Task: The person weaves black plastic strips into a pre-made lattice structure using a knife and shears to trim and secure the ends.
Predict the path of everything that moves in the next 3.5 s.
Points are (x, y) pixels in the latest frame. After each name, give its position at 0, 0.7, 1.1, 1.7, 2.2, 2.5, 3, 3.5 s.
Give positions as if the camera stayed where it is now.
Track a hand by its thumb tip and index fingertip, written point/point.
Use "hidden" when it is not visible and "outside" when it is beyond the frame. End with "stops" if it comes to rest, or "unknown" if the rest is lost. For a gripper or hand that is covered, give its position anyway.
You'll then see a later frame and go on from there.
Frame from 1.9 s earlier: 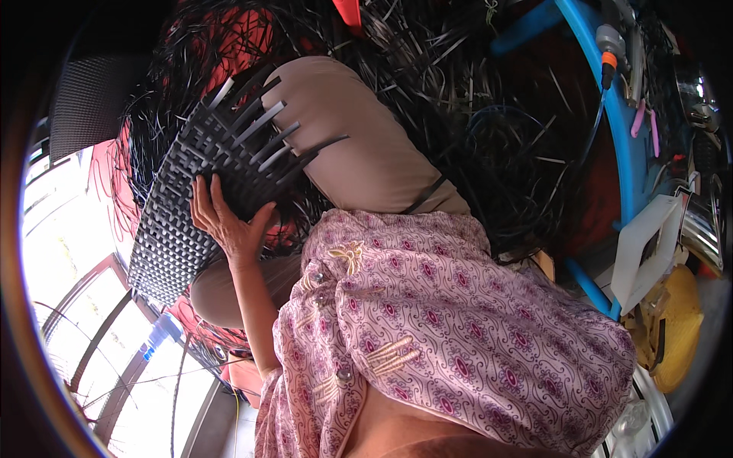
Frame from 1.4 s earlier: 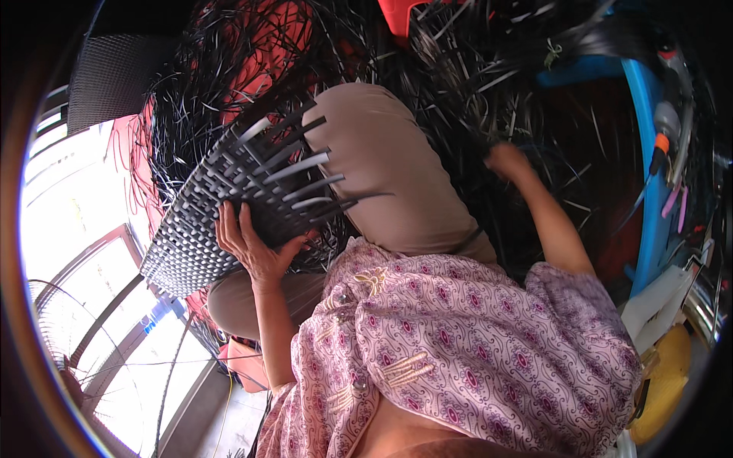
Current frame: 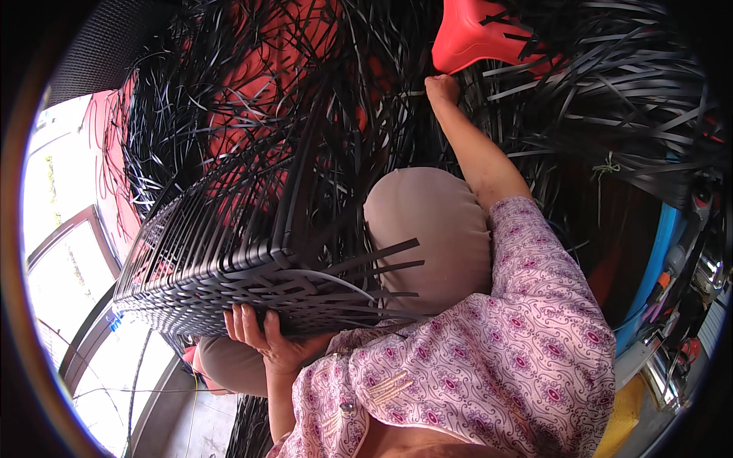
black woven lattice frame: (246, 269) (248, 268) (249, 267) (220, 278) (196, 283) stops
long black plastic strip: (410, 94) (409, 97) (413, 101) (612, 83) outside outside (386, 373) (344, 402)
left hand: (335, 325)/(265, 306) (334, 327)/(270, 307) (332, 331)/(269, 308) (323, 347)/(270, 305) outside outside (289, 394)/(284, 388) (328, 406)/(320, 398)
right hand: (428, 80)/(430, 84) (421, 81)/(427, 79) (422, 79)/(427, 80) (626, 184)/(561, 156) unknown

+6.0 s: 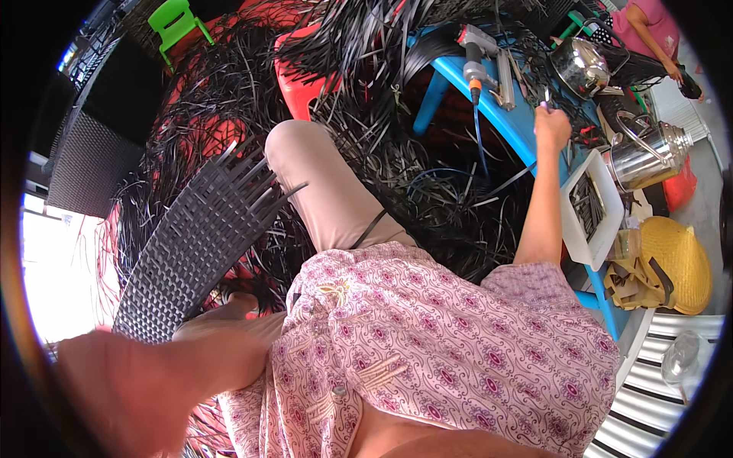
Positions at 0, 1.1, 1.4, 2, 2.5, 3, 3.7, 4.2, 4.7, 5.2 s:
long black plastic strip: (504, 185) (351, 242) (352, 240) (312, 223) (253, 154) (275, 129) (330, 169) (292, 152) stops
pink-handled shears: (546, 105) (281, 126) (283, 122) (289, 112) (291, 161) (318, 143) (353, 114) (313, 163) (310, 181) (315, 179)
right hand: (543, 106)/(548, 116) (346, 129)/(322, 125) (358, 90)/(321, 92) (375, 108)/(348, 105) (326, 153)/(286, 161) (356, 161)/(315, 128) (343, 130)/(343, 99) (320, 188)/(311, 156) (316, 209)/(312, 181) (315, 207)/(318, 183)

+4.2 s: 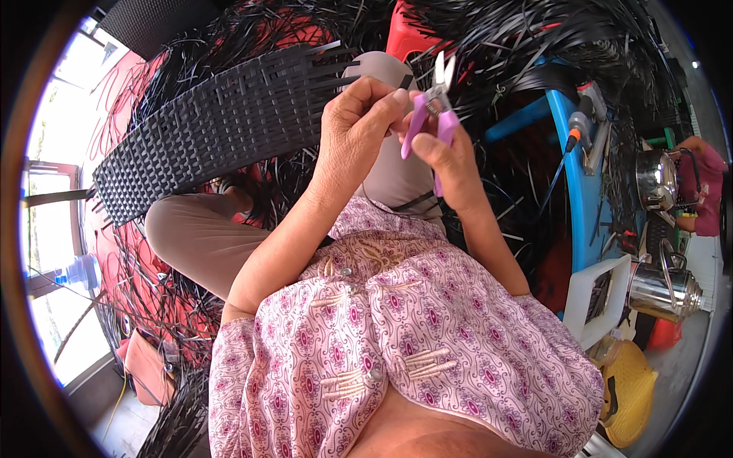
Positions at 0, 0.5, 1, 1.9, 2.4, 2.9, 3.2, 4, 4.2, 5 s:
long black plastic strip: (404, 85) (403, 87) (408, 89) (390, 165) (380, 159) (377, 159) (392, 146) (311, 181) (349, 143) (360, 79)
pink-handled shears: (433, 109) (414, 124) (416, 125) (616, 154) (607, 205) stops
metal weaving knife: hidden hidden hidden (616, 139) (607, 145) (624, 186) (598, 155) (319, 119) (231, 108) (261, 125)
left hand: (400, 96)/(401, 106) (402, 96)/(397, 106) (406, 102)/(398, 109) (395, 95)/(400, 105) (385, 94)/(389, 104) (394, 104)/(402, 113) (397, 118)/(400, 124) (298, 114)/(349, 115) (227, 105)/(249, 97) (257, 143)/(265, 139)
right hand: (415, 137)/(412, 101) (398, 156)/(399, 126) (394, 153)/(403, 131) (599, 141)/(615, 164) (610, 165)/(609, 169) (621, 176)/(618, 182) (600, 158)/(587, 152) (352, 189)/(345, 189) (381, 158)/(369, 146) (375, 79)/(377, 85)

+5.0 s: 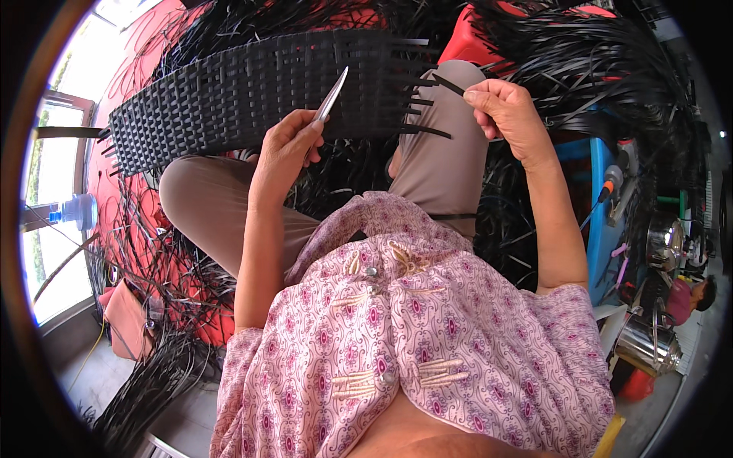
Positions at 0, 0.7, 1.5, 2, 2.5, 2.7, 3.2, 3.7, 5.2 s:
black woven lattice frame: (263, 92) (263, 92) (263, 92) (263, 92) (263, 92) (263, 92) (263, 92) (263, 92) (270, 106)
long black plastic strip: (450, 86) (394, 121) (420, 67) (435, 39) (406, 58) (407, 62) (409, 66) (472, 84) (360, 68)
metal weaving knife: (328, 103) (336, 101) (330, 66) (336, 65) (326, 60) (330, 61) (338, 58) (328, 58) (312, 43)
left hand: (317, 122)/(326, 119) (373, 107)/(377, 105) (318, 82)/(325, 59) (319, 74)/(333, 53) (311, 67)/(328, 46) (314, 68)/(330, 48) (336, 63)/(329, 45) (330, 64)/(320, 45) (304, 49)/(295, 40)
right hand: (467, 92)/(464, 98) (416, 129)/(411, 120) unknown

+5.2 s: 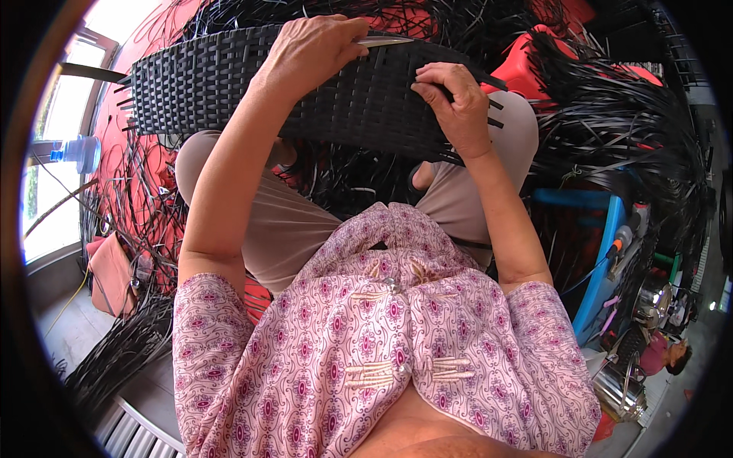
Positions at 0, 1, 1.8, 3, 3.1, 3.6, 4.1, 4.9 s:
long black plastic strip: (418, 80) (402, 94) (398, 94) (397, 93) (396, 92) (401, 91) (410, 76) (443, 65)
metal weaving knife: (376, 41) (375, 29) (374, 30) (389, 37) (388, 35) (430, 17) (349, 47) (356, 62)
left hand: (366, 46)/(358, 33) (361, 33)/(358, 19) (362, 30)/(352, 21) (373, 37)/(364, 27) (374, 35)/(366, 24) (433, 42)/(404, 24) (340, 60)/(339, 47) (335, 64)/(353, 48)
right hand: (413, 84)/(423, 78) (408, 91)/(411, 87) (403, 90)/(408, 88) (403, 89)/(408, 86) (403, 88)/(408, 86) (407, 88)/(409, 82) (410, 77)/(414, 71) (478, 51)/(473, 46)

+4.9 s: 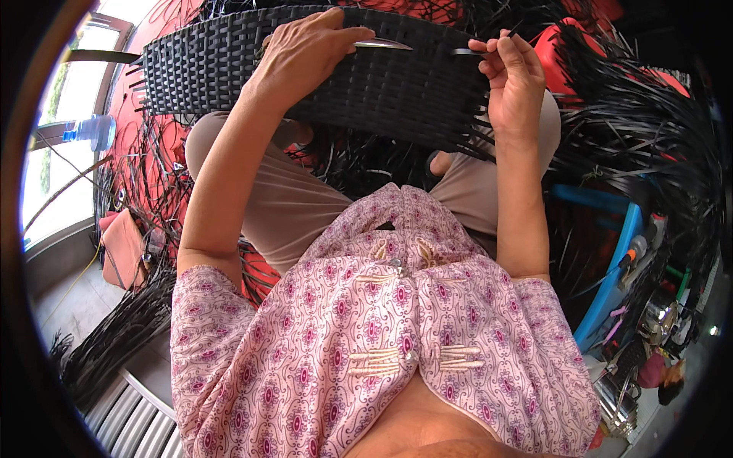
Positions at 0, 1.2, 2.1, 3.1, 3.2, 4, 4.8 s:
long black plastic strip: (467, 52) (467, 50) (456, 71) (403, 43) (403, 43) (411, 13) (428, 57)
metal weaving knife: (376, 44) (376, 39) (375, 44) (368, 44) (367, 44) (340, 43) (344, 42)
left hand: (353, 44)/(372, 29) (356, 42)/(372, 25) (359, 44)/(372, 29) (359, 47)/(361, 32) (359, 47)/(360, 33) (322, 42)/(327, 31) (329, 47)/(335, 34)
right hand: (505, 39)/(500, 33) (474, 49)/(462, 39) (455, 54)/(450, 46) (409, 54)/(410, 37) (409, 54)/(407, 38) outside (436, 34)/(432, 36)

